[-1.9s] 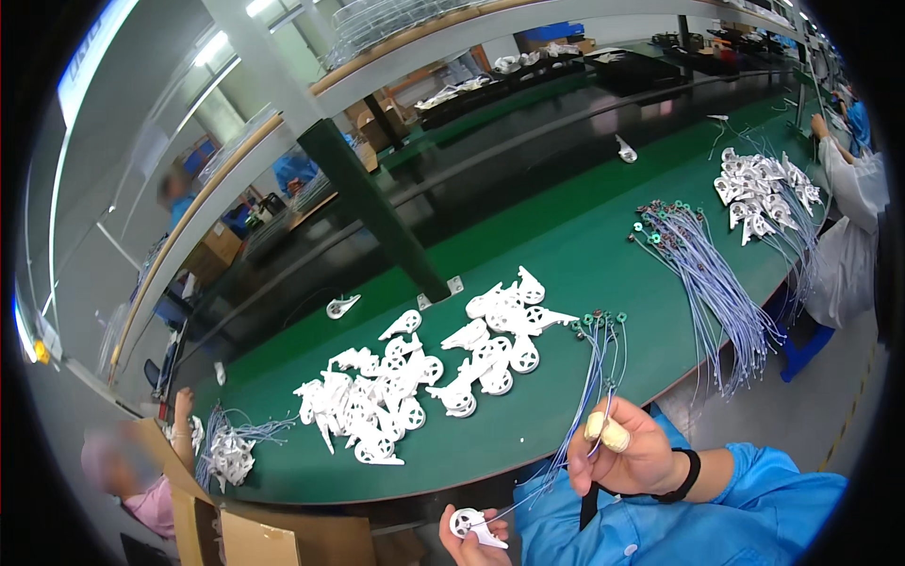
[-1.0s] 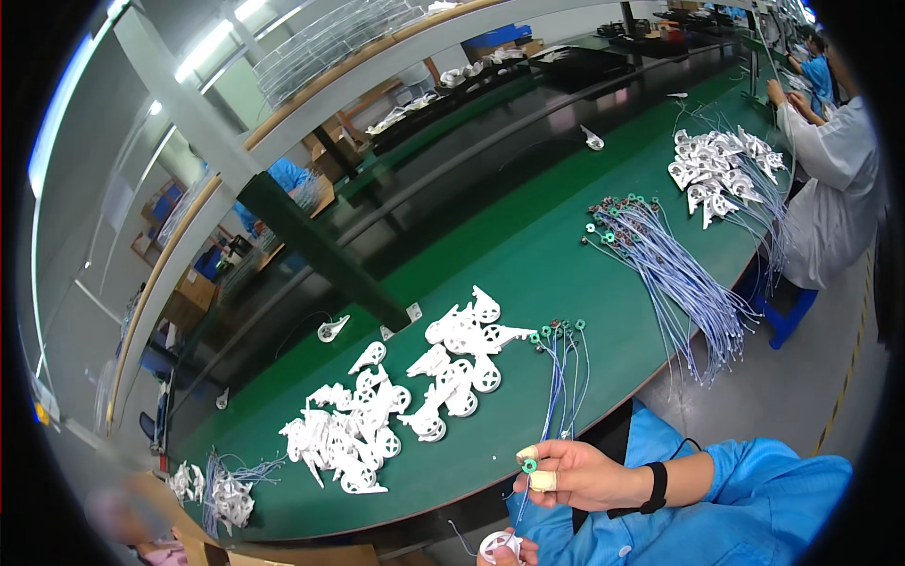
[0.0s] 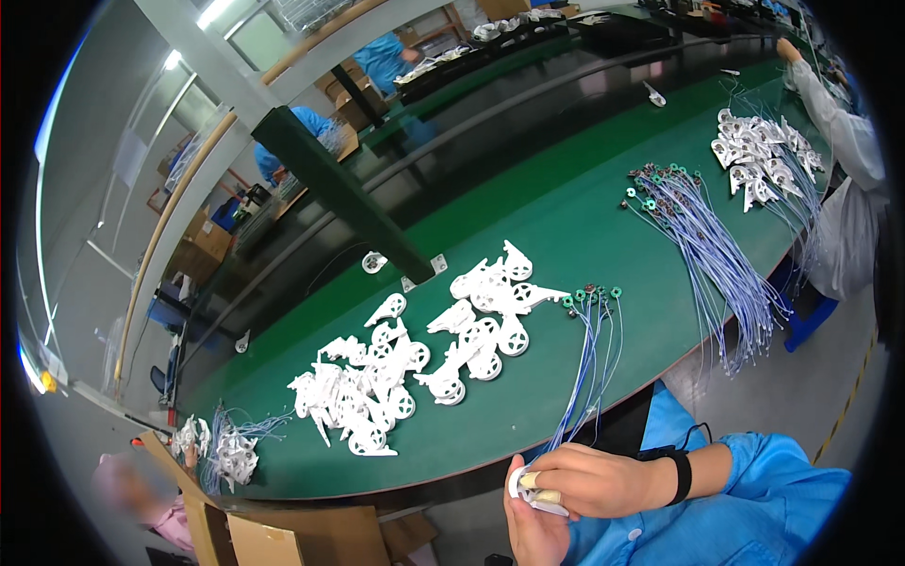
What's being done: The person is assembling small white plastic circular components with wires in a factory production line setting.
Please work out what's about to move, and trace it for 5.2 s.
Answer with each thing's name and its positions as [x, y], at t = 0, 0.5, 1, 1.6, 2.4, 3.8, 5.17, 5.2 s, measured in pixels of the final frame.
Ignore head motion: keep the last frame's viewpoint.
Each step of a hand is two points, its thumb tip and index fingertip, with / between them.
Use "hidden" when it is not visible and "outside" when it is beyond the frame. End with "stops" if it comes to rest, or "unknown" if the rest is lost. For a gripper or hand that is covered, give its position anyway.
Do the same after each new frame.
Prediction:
white plastic wheel housing: [530, 490] [521, 493] [511, 480] [508, 485] [486, 495] [646, 288] [578, 144] [578, 144]
blue wire with green ring: [532, 492] hidden hidden [508, 477] [495, 471] [526, 376] [458, 205] [458, 205]
left hand: [503, 498]/[508, 462] [486, 498]/[520, 464] [495, 494]/[515, 464] [472, 481]/[530, 497] [454, 488]/[514, 490] [470, 438]/[454, 412] [545, 398]/[544, 393] [558, 394]/[555, 389]
right hand: [551, 500]/[532, 481] [542, 500]/[521, 486] [537, 504]/[525, 487] [546, 479]/[519, 471] [521, 483]/[502, 464] [648, 288]/[648, 269] [576, 205]/[578, 217] [585, 215]/[587, 227]

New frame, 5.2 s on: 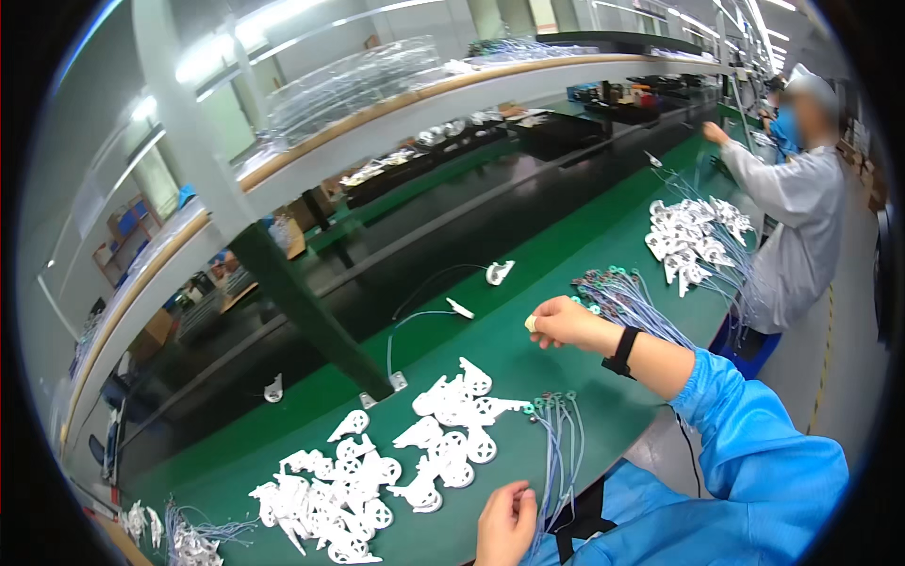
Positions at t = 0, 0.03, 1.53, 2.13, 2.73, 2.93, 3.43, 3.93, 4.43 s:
white plastic wheel housing: hidden hidden [492, 477] [528, 505] [490, 537] [505, 528] [513, 531] [498, 538] outside
blue wire with green ring: hidden hidden [719, 393] [710, 415] [625, 473] [672, 485] [637, 454] [607, 475] outside
left hand: [522, 493]/[519, 489] [533, 489]/[529, 485] [491, 501]/[490, 505] [522, 514]/[507, 503] [447, 547]/[481, 506] [465, 537]/[501, 502] [469, 536]/[514, 504] [465, 550]/[487, 512] outside
right hand: [531, 321]/[532, 331] [540, 329]/[542, 339] [765, 333]/[758, 327] [822, 276]/[805, 265] [734, 337]/[710, 337] [781, 327]/[757, 323] [739, 310]/[715, 313] [702, 379]/[678, 386] [553, 560]/[535, 544]

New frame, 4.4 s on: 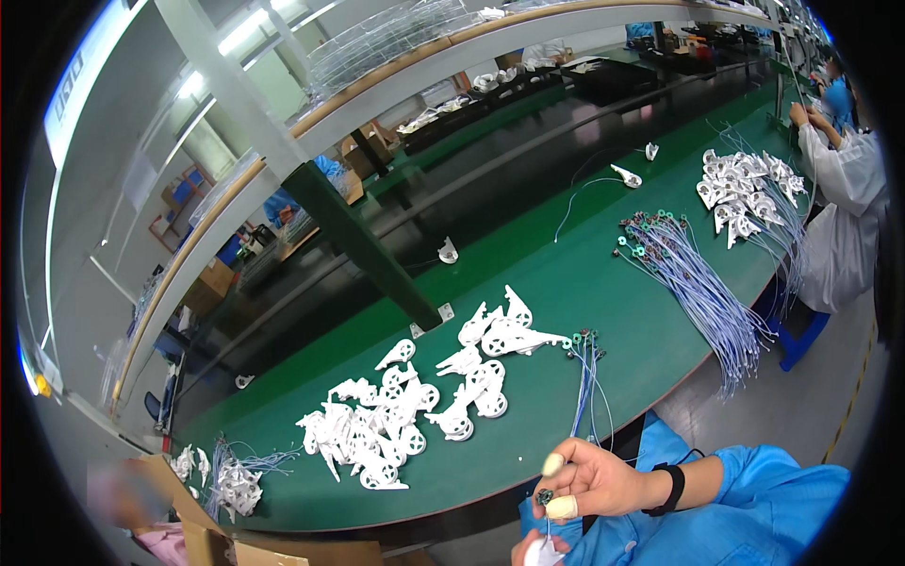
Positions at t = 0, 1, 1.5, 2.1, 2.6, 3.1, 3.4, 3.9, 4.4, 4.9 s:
white plastic wheel housing: [542, 553] [548, 486] [530, 482] [532, 479] [527, 482] [524, 476] [518, 482] [522, 485] [525, 495] [487, 212]
blue wire with green ring: [547, 521] [551, 488] hidden hidden hidden hidden [514, 478] [496, 397] [478, 321] [463, 259]
left hand: outside/[526, 532] [518, 507]/[533, 473] [518, 503]/[517, 476] [529, 498]/[517, 477] [500, 496]/[534, 477] [513, 496]/[521, 472] [487, 492]/[533, 484] [492, 493]/[536, 495] [481, 497]/[515, 497] [412, 521]/[410, 509]
right hand: [563, 502]/[548, 481] [562, 497]/[545, 484] [550, 500]/[538, 490] [547, 492]/[542, 489] [544, 497]/[525, 474] [544, 500]/[529, 485] [550, 489]/[526, 473] [540, 492]/[516, 481] [525, 492]/[502, 474] [559, 279]/[560, 264]

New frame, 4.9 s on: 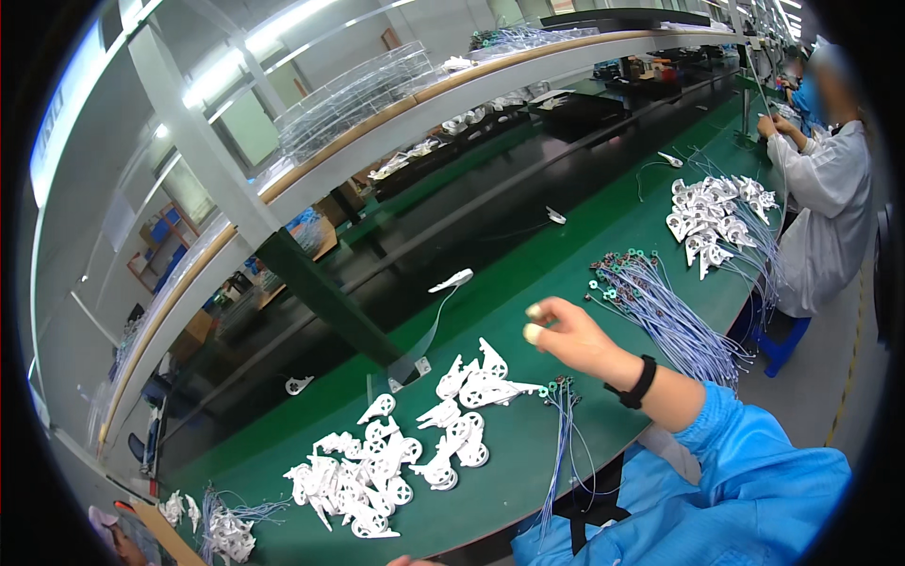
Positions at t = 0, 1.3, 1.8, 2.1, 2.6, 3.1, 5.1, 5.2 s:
white plastic wheel housing: [454, 280] [494, 229] stops
blue wire with green ring: [433, 328] [453, 269] stops
white plastic wheel housing: hidden [461, 366] [470, 479] [507, 491] [577, 487] [641, 445] [564, 481] [564, 481]
blue wire with green ring: hidden [600, 398] [640, 356] [594, 410] [645, 386] [721, 367] [710, 476] [711, 479]
left hand: outside/[403, 556] [475, 384]/[476, 372] [452, 472]/[452, 461] [503, 483]/[497, 480] [587, 488]/[584, 478] [647, 450]/[647, 424] [574, 477]/[576, 474] [573, 477]/[576, 474]
right hand: [529, 333]/[531, 316] [631, 343]/[623, 349] [707, 267]/[697, 266] [621, 344]/[619, 340] [651, 309]/[652, 319] [804, 298]/[792, 288] [831, 362]/[818, 346] [830, 368]/[817, 351]

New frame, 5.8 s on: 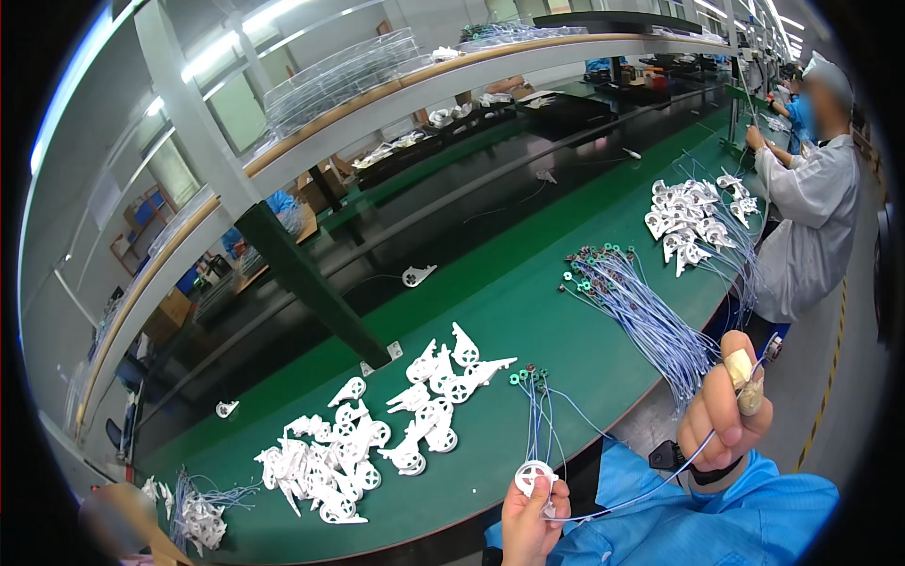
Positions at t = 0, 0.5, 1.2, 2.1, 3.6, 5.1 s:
white plastic wheel housing: [534, 480] [506, 497] [516, 487] [478, 528] [480, 538] [482, 513]
blue wire with green ring: [665, 483] [625, 437] [550, 554] outside [492, 536] hidden
left hand: [543, 480]/[544, 475] [515, 494]/[518, 488] [516, 495]/[517, 490] [479, 538]/[476, 525] [482, 549]/[489, 528] [487, 536]/[488, 520]
right hand: [756, 375]/[742, 368] [735, 378]/[718, 346] [552, 524]/[542, 509] [524, 525]/[515, 512] [516, 541]/[497, 530] [514, 536]/[494, 524]

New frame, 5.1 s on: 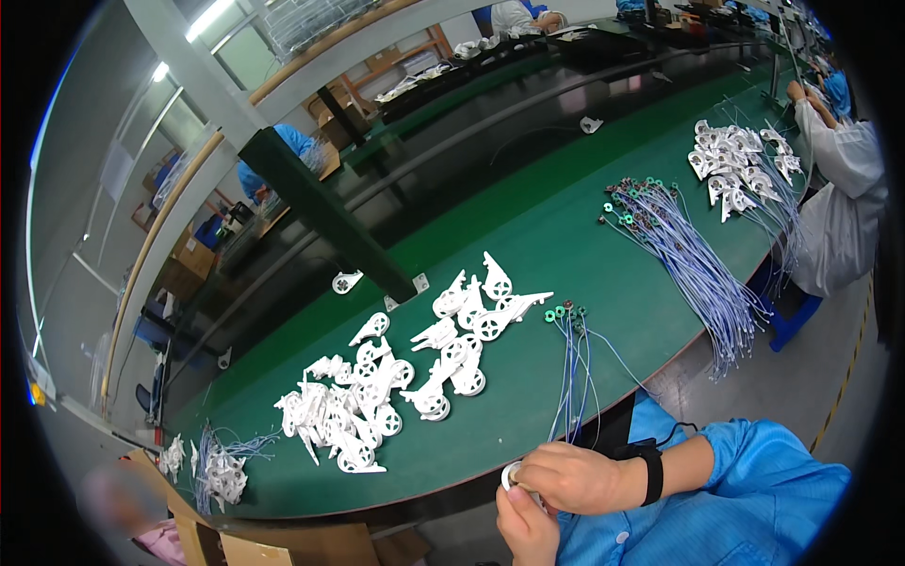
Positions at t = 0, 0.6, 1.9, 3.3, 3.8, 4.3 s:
white plastic wheel housing: [515, 480] [521, 485] [498, 134] stops
white plastic wheel housing: [518, 306] [518, 306] [518, 306] [528, 417] [530, 426] [530, 435]
blue wire with green ring: [615, 352] [615, 352] [611, 348] [661, 376] [655, 408] [624, 417]
left hand: [511, 492]/[514, 473] [495, 488]/[525, 478] [484, 417]/[484, 416] [543, 427]/[534, 410] [545, 433]/[533, 417] [547, 442]/[532, 424]
right hand: [540, 494]/[521, 480] [540, 486]/[518, 474] [605, 350]/[612, 343] [777, 162]/[758, 160] [759, 219]/[738, 221] [736, 255]/[705, 242]

